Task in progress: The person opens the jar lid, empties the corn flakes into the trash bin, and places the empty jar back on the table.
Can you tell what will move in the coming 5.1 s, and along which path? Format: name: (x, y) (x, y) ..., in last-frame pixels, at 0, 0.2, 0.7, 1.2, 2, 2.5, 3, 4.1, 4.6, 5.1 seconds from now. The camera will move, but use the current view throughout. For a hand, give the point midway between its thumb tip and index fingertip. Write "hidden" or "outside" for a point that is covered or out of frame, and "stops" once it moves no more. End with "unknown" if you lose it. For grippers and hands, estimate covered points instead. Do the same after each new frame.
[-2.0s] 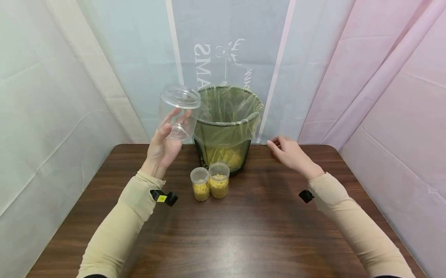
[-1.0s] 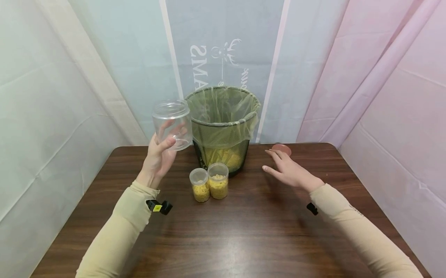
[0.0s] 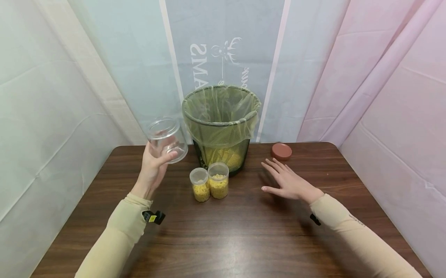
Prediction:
wide clear plastic jar: (168, 141) (168, 145) (165, 151) (164, 155) (162, 155) (161, 153) (160, 150) (159, 146) stops
left hand: (171, 141) (171, 145) (169, 151) (168, 155) (165, 156) (164, 153) (162, 151) (159, 147) stops
right hand: (267, 176) (269, 176) (274, 174) (279, 173) unknown

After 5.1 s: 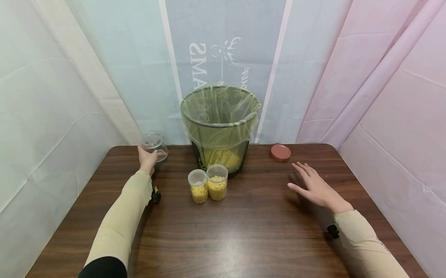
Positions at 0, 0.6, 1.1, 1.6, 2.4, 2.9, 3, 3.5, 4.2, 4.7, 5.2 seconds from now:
left hand: (155, 148) (152, 147) (150, 150) (148, 155) (162, 160) (176, 165) (179, 166) (186, 169) (190, 171) (191, 172) (193, 174)
right hand: (296, 175) (294, 175) (292, 173) (284, 173) (269, 176) (257, 178) (254, 179) (238, 179) (224, 177) stops

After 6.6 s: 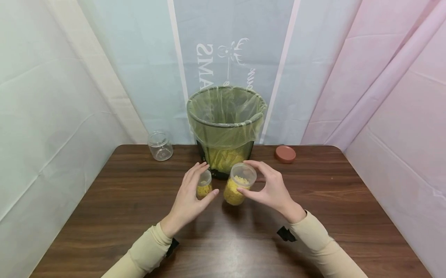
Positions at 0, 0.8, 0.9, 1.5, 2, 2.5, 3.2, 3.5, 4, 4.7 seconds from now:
larger clear-lidded jar of corn flakes: (239, 185) (246, 179) (247, 178) (250, 176) (246, 182) (244, 183) (241, 187) stops
left hand: (216, 180) (230, 182) (233, 183) (242, 185) (243, 188) (241, 190) (238, 192) (235, 191) (235, 193) (237, 194)
right hand: (245, 177) (258, 170) (261, 168) (266, 165) (260, 169) (258, 169) (254, 165) (253, 167) (257, 169) (260, 170)

